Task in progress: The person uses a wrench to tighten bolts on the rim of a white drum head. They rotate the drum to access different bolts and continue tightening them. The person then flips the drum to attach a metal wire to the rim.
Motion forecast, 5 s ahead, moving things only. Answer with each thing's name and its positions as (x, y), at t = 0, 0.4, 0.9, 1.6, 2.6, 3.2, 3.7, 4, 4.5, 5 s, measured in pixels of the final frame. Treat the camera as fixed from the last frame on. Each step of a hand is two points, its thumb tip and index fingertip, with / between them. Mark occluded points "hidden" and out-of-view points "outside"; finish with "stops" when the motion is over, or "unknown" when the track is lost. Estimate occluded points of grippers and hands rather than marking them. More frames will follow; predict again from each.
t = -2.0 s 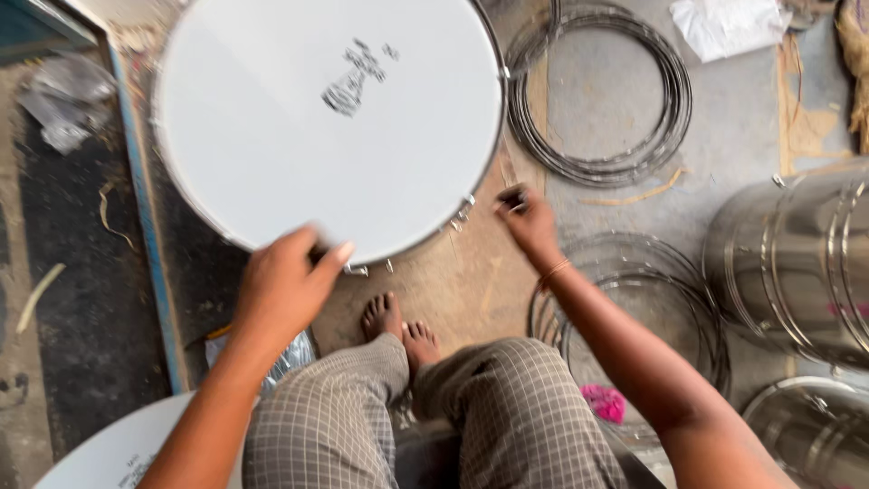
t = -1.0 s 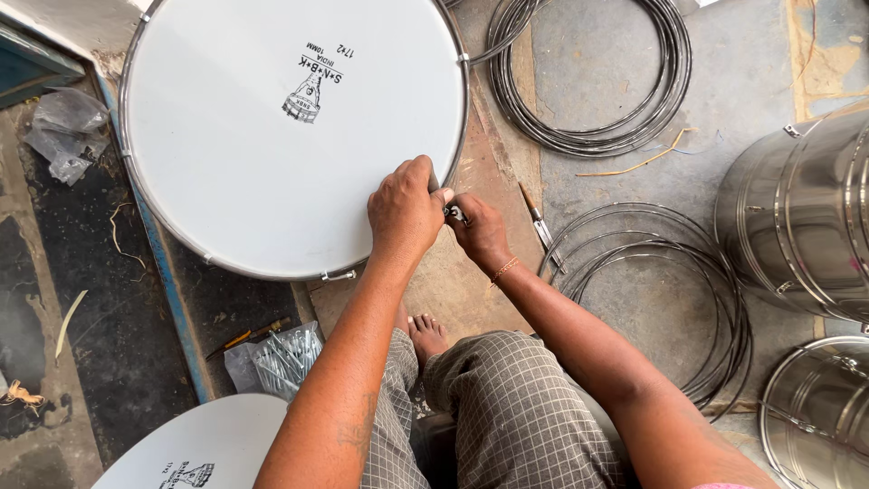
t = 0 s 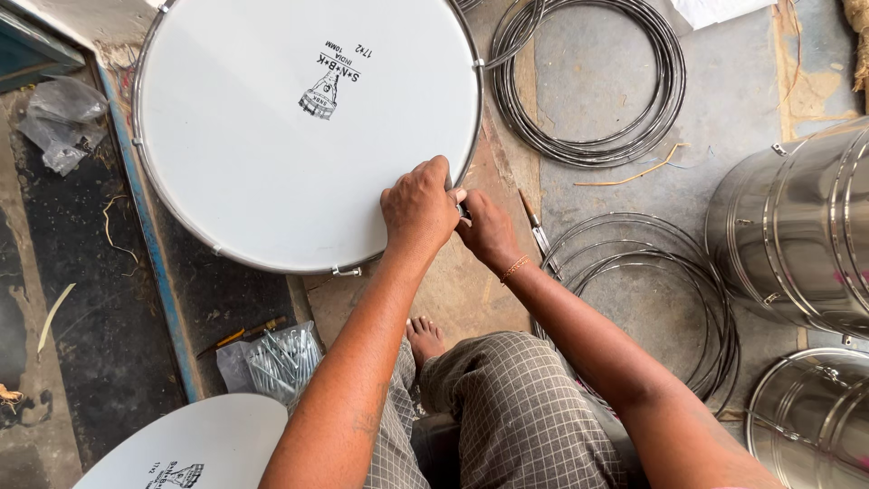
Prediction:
small metal wrench: (463, 211) (463, 213) (490, 263) (449, 256) (447, 262) (466, 204) (440, 266) (466, 228) (471, 255) (466, 224)
left hand: (462, 193)/(441, 191) (461, 192)/(440, 188) (463, 198)/(444, 189) (465, 197)/(444, 198) (457, 201)/(442, 186) (454, 203)/(443, 190) stops
right hand: (456, 220)/(467, 207) (457, 215)/(457, 206) (479, 255)/(480, 257) (445, 234)/(438, 235) (441, 251)/(440, 256) (472, 202)/(475, 204) (435, 249)/(431, 245) (474, 234)/(463, 235) (471, 255)/(467, 256) (476, 227)/(469, 233)

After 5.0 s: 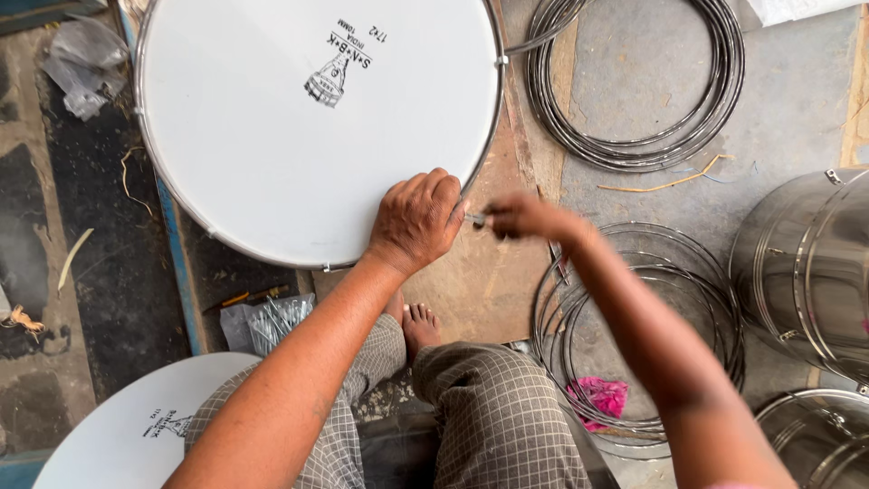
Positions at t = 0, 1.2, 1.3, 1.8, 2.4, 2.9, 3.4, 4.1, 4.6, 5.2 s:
steel drum with white head: (320, 109) (313, 102) (305, 105) (372, 94) (331, 83) (302, 95) (306, 94) (307, 99) (310, 103) (308, 108)
small metal wrench: (481, 219) (489, 197) (493, 194) (552, 236) (581, 59) (486, 254) (478, 217) (473, 216) (474, 266) (478, 229)
left hand: (460, 204)/(448, 191) (465, 200)/(449, 191) (466, 191)/(453, 189) (239, 128)/(190, 121) (282, 226)/(293, 252) (509, 175)/(484, 145) (530, 178)/(525, 103) (524, 185)/(519, 112) (473, 194)/(454, 166) (455, 215)/(452, 204)
right hand: (491, 224)/(483, 228) (488, 196)/(494, 203) (500, 197)/(515, 200) (521, 228)/(537, 227) (545, 79)/(563, 77) (476, 258)/(474, 254) (456, 211)/(465, 206) (453, 209)/(460, 200) (473, 266)/(461, 259) (487, 237)/(479, 240)

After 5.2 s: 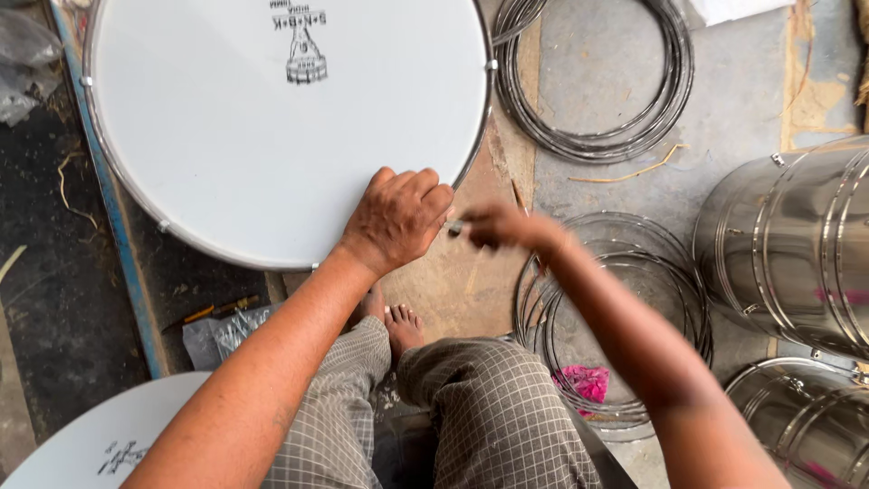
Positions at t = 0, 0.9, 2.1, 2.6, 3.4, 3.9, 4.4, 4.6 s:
steel drum with white head: (288, 106) (288, 116) (289, 126) (292, 131) (287, 130) stops
small metal wrench: (459, 227) (416, 276) (418, 278) (455, 235) (427, 270) (465, 208) (439, 256) (451, 214)
right hand: (469, 235)/(460, 238) (418, 263)/(414, 249) (421, 261)/(419, 256) (457, 236)/(455, 240) (427, 262)/(429, 266) (473, 217)/(476, 226) (438, 258)/(433, 263) (459, 214)/(465, 220)

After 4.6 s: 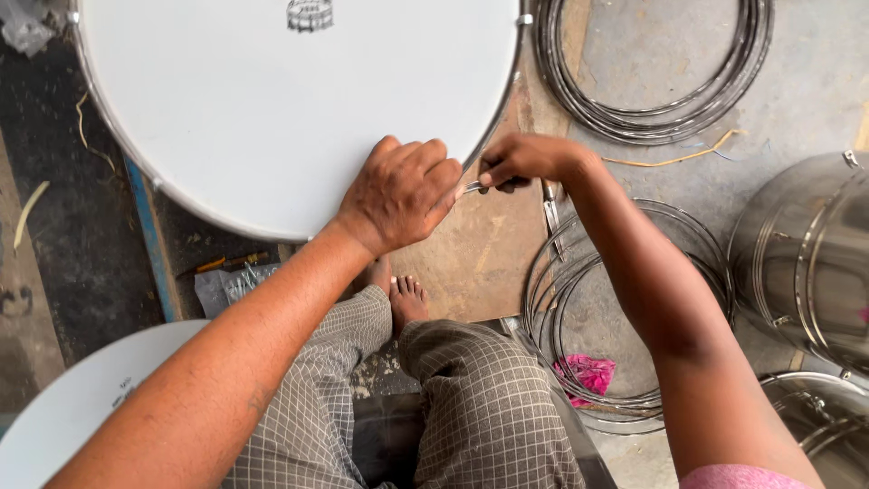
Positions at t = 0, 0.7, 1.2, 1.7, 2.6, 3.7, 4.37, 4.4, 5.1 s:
steel drum with white head: (299, 82) (287, 83) (291, 81) (281, 73) (286, 80) (284, 77) (286, 78) (285, 77) (327, 48)
small metal wrench: (475, 186) (444, 247) (491, 181) (458, 227) (441, 235) (443, 240) (488, 193) (493, 187) (524, 129)
left hand: (454, 194)/(453, 171) (451, 184)/(441, 161) (446, 187)/(442, 164) (444, 183)/(437, 160) (441, 184)/(437, 161) (442, 182)/(439, 163) (456, 179)/(450, 160) (456, 178)/(450, 160) (147, 86)/(157, 103)
right hand: (483, 187)/(489, 194) (442, 230)/(438, 230) (500, 191)/(501, 196) (455, 225)/(447, 224) (443, 225)/(439, 224) (437, 238)/(435, 236) (497, 195)/(505, 203) (500, 196)/(508, 204) (505, 140)/(521, 145)

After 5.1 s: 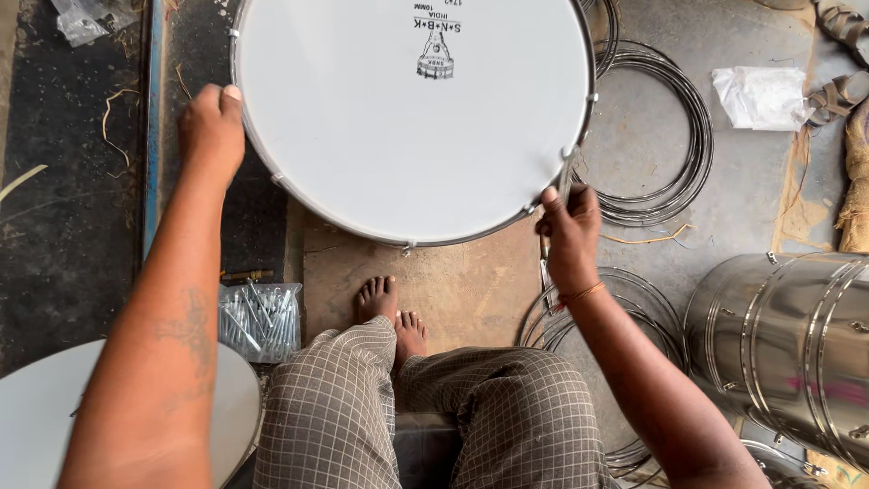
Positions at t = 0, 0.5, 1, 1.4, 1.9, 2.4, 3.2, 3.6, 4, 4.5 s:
steel drum with white head: (413, 92) (395, 100) (392, 95) (396, 102) (399, 99) (397, 99) (388, 97) stops
small metal wrench: (563, 183) (596, 197) (461, 279) (515, 243) (467, 284) (511, 231) (466, 264) (512, 230) (433, 280) (494, 240)
left hand: (233, 90)/(230, 106) (355, 203)/(334, 202) (560, 213)/(557, 141) (546, 227)/(552, 151) (544, 218)/(548, 143) (533, 216)/(544, 148) (533, 213)/(542, 146) (528, 221)/(539, 148) stops
right hand: (549, 189)/(556, 197) (595, 203)/(586, 201) (462, 263)/(455, 262) (508, 241)/(500, 243) (468, 282)/(463, 281) (503, 233)/(490, 232) (464, 272)/(455, 257) (507, 233)/(513, 235) (437, 266)/(433, 257) (495, 234)/(489, 237)

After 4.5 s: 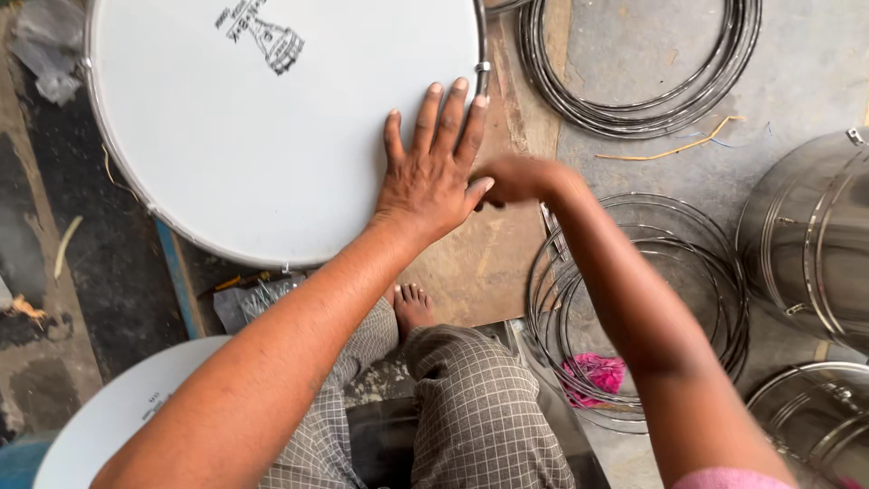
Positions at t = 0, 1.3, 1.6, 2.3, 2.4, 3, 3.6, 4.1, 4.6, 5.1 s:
small metal wrench: (482, 204) (457, 260) (414, 266) (463, 254) (443, 262) (527, 147) (410, 269) (441, 264) (445, 247) (452, 265)
left hand: (489, 183)/(478, 100) (486, 180)/(477, 98) (483, 179)/(475, 100) (484, 176)/(474, 96) (483, 176)/(474, 98) (481, 181)/(472, 98) (478, 180)/(473, 100) (475, 191)/(482, 113) stops
right hand: (480, 198)/(477, 201) (455, 268)/(455, 265) (418, 246)/(414, 245) (463, 261)/(467, 259) (439, 263)/(446, 260) (538, 163)/(525, 167) (406, 249)/(403, 242) (435, 264)/(434, 255) (448, 252)/(438, 250) (449, 279)/(454, 272)

